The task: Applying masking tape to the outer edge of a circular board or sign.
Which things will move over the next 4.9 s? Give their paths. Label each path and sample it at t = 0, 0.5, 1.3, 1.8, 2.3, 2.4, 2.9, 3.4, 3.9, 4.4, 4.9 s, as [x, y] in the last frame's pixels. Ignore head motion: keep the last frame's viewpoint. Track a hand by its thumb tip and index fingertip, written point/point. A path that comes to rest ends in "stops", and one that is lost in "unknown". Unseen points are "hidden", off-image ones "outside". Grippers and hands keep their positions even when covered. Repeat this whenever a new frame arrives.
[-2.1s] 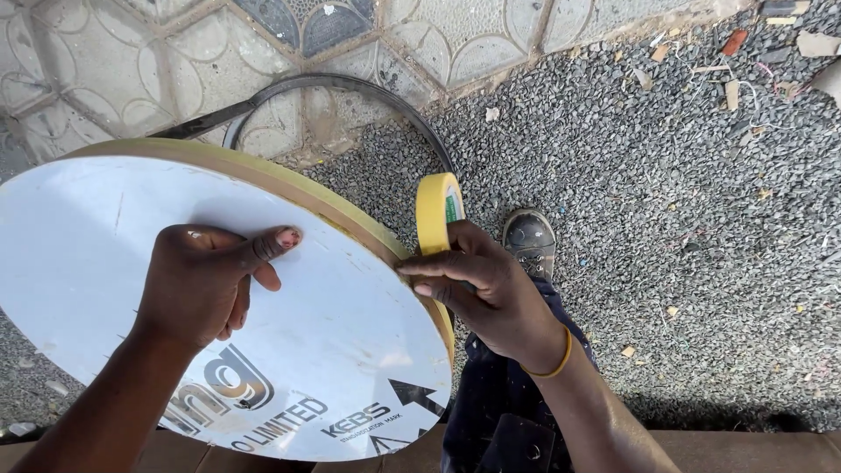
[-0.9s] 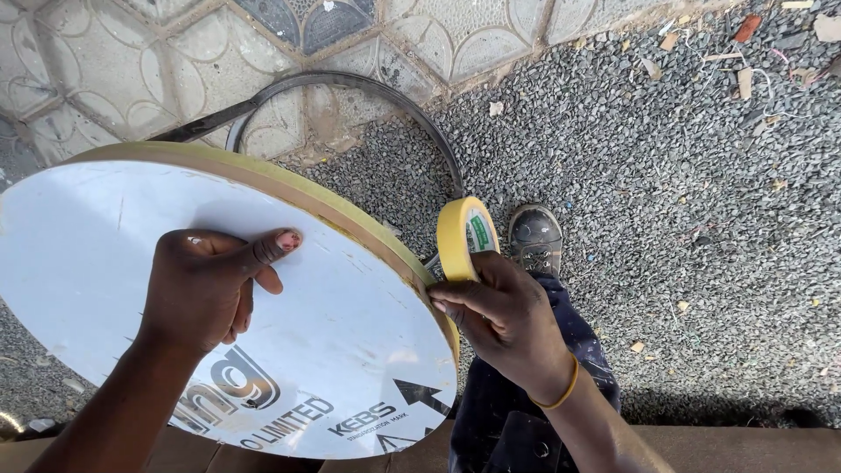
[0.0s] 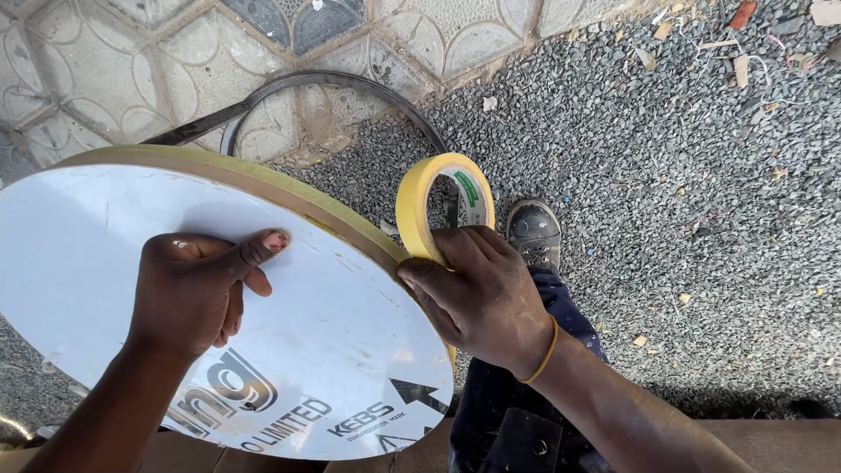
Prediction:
round white board with printed lettering: [226, 304] [224, 304] [226, 307] [231, 308] [269, 326] [278, 323] [264, 309] [249, 309] [221, 293] [226, 303] [194, 290]
yellow masking tape roll: [445, 210] [449, 218] [437, 211] [486, 222] [460, 260] [453, 250] [448, 249] [443, 247] [441, 239] [417, 230] [434, 226]
left hand: [283, 234]/[263, 287] [284, 233]/[264, 289] [284, 235]/[264, 291] [282, 231]/[263, 289] [322, 251]/[293, 230] [362, 267]/[331, 196] [381, 280]/[337, 209] [363, 267]/[335, 206] [367, 256]/[329, 210] [332, 241]/[340, 204] [332, 238]/[329, 202]
right hand: [407, 272]/[409, 269] [417, 281]/[407, 271] [407, 279]/[410, 275] [464, 269]/[477, 280] [417, 312]/[417, 277] [411, 302]/[411, 281] [396, 287]/[398, 284] [382, 277]/[394, 280] [370, 270]/[393, 274] [375, 271]/[380, 264] [352, 258]/[385, 267]

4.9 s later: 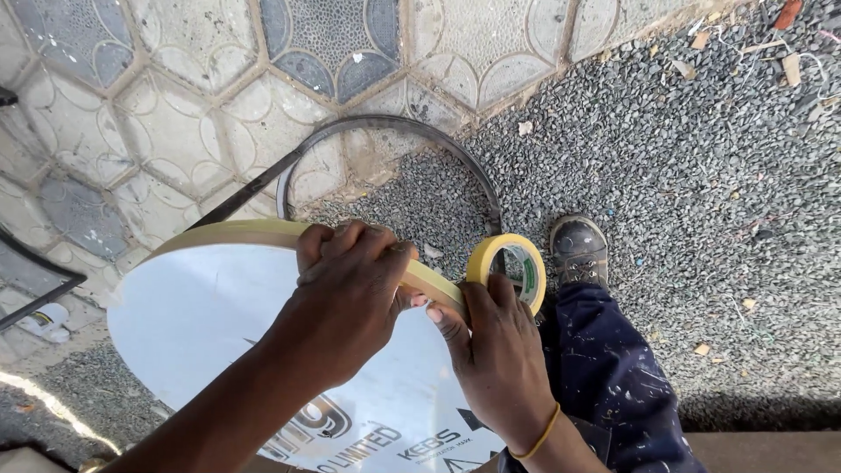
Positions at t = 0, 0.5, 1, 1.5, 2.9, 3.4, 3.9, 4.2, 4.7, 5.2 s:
round white board with printed lettering: [305, 352] [320, 366] [304, 369] [277, 366] [260, 353] [257, 349] [247, 343] [247, 338] [287, 354] [289, 357]
yellow masking tape roll: [507, 276] [499, 280] [522, 302] [483, 271] [450, 247] [447, 241] [450, 236] [448, 233] [444, 250] [480, 268]
left hand: [415, 294]/[409, 262] [420, 296]/[419, 265] [384, 299]/[315, 237] [391, 298]/[314, 246] [388, 280]/[323, 248] [377, 276]/[324, 248] [379, 273]/[318, 244] [383, 274]/[323, 231] [386, 293]/[341, 228] [394, 295]/[335, 247]
right hand: [437, 314]/[462, 315] [441, 315]/[469, 322] [472, 340]/[472, 316] [431, 310]/[444, 304] [406, 288]/[420, 282] [407, 293]/[423, 281] [404, 285]/[426, 283] [399, 282]/[423, 278] [418, 301]/[430, 304] [438, 307]/[451, 309]

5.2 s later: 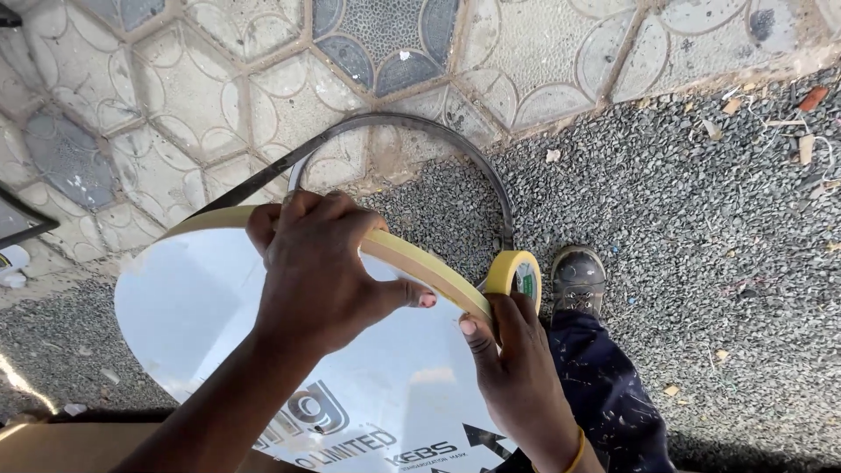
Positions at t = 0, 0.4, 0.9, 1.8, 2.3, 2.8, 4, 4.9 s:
round white board with printed lettering: [315, 349] [309, 340] [327, 363] [347, 379] [333, 389] [320, 391] [426, 415] [443, 428]
yellow masking tape roll: [514, 288] [520, 284] [509, 290] [534, 311] [546, 322] [545, 326] [575, 365] [576, 363]
left hand: [431, 302]/[378, 245] [436, 303]/[380, 240] [443, 300]/[374, 243] [530, 297]/[497, 306] [535, 297]/[500, 311] [538, 317]/[514, 327] [487, 354]/[508, 352] [519, 333]/[501, 341]
right hand: [471, 321]/[475, 322] [459, 312]/[478, 324] [453, 307]/[490, 334] [528, 335]/[501, 366] [539, 344]/[503, 362] [540, 344]/[517, 373] [562, 388]/[544, 386] [564, 372]/[548, 372]

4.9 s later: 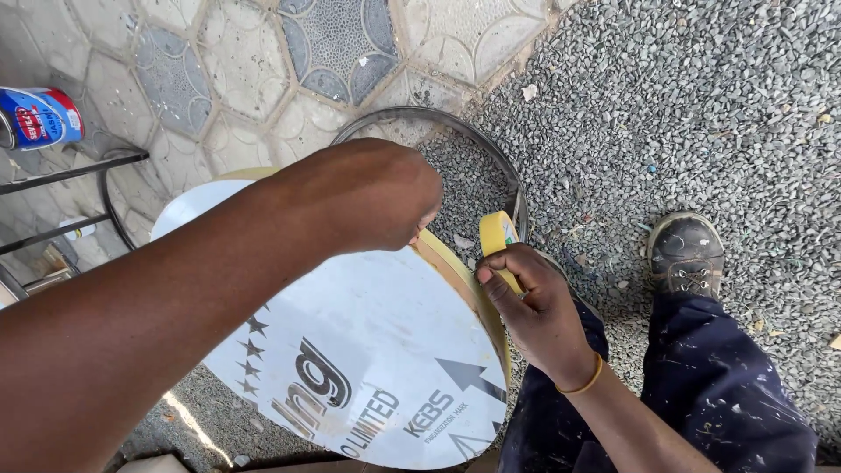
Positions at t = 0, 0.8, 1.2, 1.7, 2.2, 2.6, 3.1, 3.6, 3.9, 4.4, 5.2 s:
round white board with printed lettering: [328, 319] [335, 315] [335, 314] [337, 315] [334, 314] [333, 321] [334, 317] [334, 315] [331, 316] [314, 308] [291, 292]
yellow masking tape roll: [502, 248] [502, 246] [503, 247] [502, 247] [499, 247] [493, 249] [495, 247] [493, 247] [493, 247] [472, 197] [407, 157]
left hand: [400, 217]/[381, 228] [404, 229]/[393, 221] [406, 224]/[401, 215] [400, 232]/[398, 232] [397, 216]/[395, 230] [393, 230]/[401, 243] [393, 236]/[395, 248] [389, 231]/[393, 246] [397, 192]/[392, 211] [369, 163]/[325, 199] [352, 168]/[325, 196]
right hand: [485, 259]/[475, 268] [485, 266]/[479, 269] [485, 267]/[479, 267] [482, 266]/[479, 269] [480, 262]/[477, 269] [479, 263]/[470, 271] [480, 265]/[469, 271] [477, 263]/[466, 272] [478, 262]/[467, 269] [443, 248]/[436, 246] [384, 216]/[393, 219]

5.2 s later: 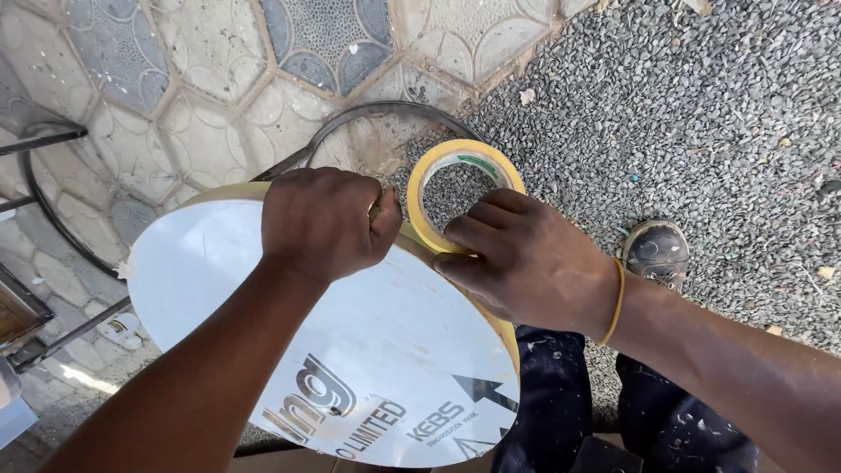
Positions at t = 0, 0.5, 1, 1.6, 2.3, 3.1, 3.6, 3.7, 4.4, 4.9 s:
yellow masking tape roll: [467, 197] [475, 184] [460, 195] [451, 193] [462, 181] [453, 192] [449, 181] [445, 188] [453, 216] [458, 212]
right hand: [441, 258]/[451, 262] [447, 246]/[458, 247] [441, 263]/[447, 261] [441, 254]/[450, 262] [442, 247]/[449, 250] [436, 260]/[446, 261] [439, 246]/[437, 249] [446, 249]/[434, 258] [449, 256]/[445, 258] [447, 253]/[443, 253]

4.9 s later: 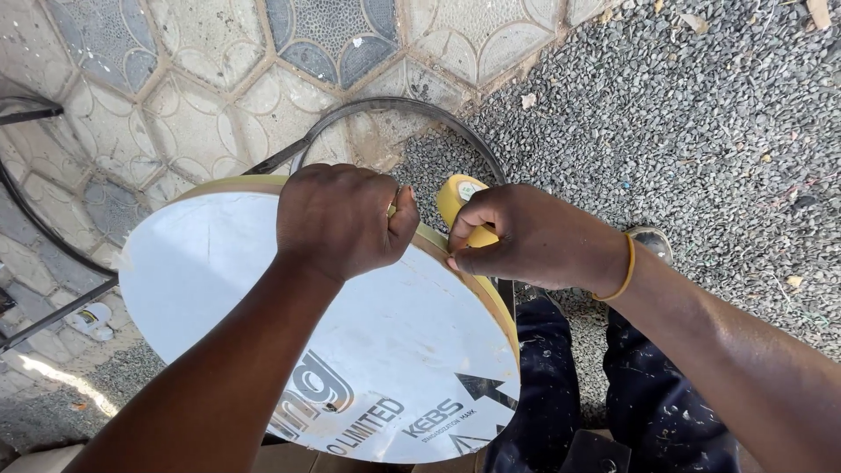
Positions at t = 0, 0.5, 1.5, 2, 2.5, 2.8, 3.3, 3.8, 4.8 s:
yellow masking tape roll: [469, 212] [475, 211] [477, 209] [482, 202] [490, 204] [492, 202] [465, 195] [463, 200] [484, 208]
right hand: [458, 251]/[452, 251] [458, 256]/[455, 258] [463, 249]/[457, 255] [461, 258]/[456, 254] [458, 261]/[470, 270] [458, 259]/[473, 266] [458, 265]/[441, 261] [459, 270]/[460, 269] [481, 226]/[488, 243]

